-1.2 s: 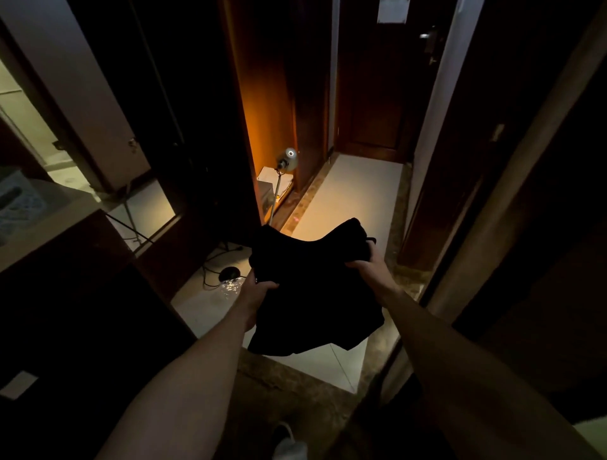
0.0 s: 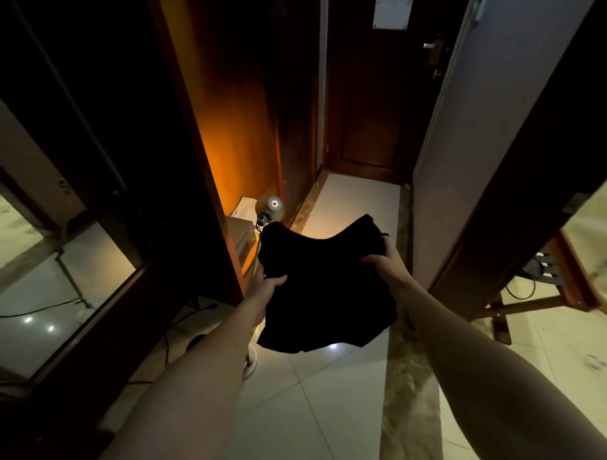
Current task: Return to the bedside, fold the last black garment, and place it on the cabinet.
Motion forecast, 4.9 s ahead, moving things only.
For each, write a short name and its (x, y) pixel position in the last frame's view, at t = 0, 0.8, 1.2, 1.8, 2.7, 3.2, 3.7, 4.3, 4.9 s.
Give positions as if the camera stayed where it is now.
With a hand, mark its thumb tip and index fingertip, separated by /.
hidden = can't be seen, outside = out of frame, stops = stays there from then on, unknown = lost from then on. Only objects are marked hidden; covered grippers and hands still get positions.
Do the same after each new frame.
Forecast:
folded black garment: (326, 289) (331, 184) (340, 169) (334, 140) (285, 126) (272, 126) (260, 159) (259, 197) (256, 210)
left hand: (285, 278)/(278, 260) (307, 181)/(303, 175) (317, 165)/(309, 163) (312, 145)/(304, 143) (276, 128)/(262, 135) (269, 121)/(254, 133) (258, 164)/(246, 172) (253, 207)/(243, 207) (249, 217)/(239, 214)
right hand: (362, 257)/(367, 238) (355, 168)/(358, 159) (360, 152)/(362, 146) (348, 123)/(344, 117) (285, 116)/(278, 110) (264, 121)/(257, 120) (253, 145)/(250, 147) (254, 182)/(252, 180) (252, 199)/(255, 194)

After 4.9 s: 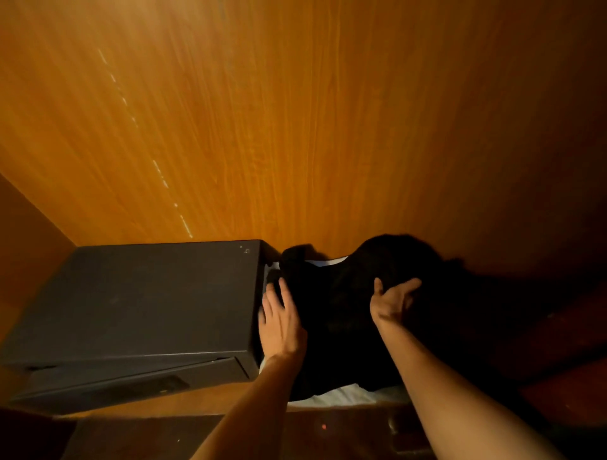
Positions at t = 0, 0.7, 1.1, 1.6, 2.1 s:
left hand: (298, 318)/(278, 280) (342, 338)/(326, 288) (336, 359)/(327, 295) (324, 309)/(316, 274) (332, 319)/(313, 279)
right hand: (376, 282)/(408, 278) (339, 379)/(345, 306) (361, 370)/(339, 319) (343, 305)/(344, 270) (333, 294)/(345, 264)

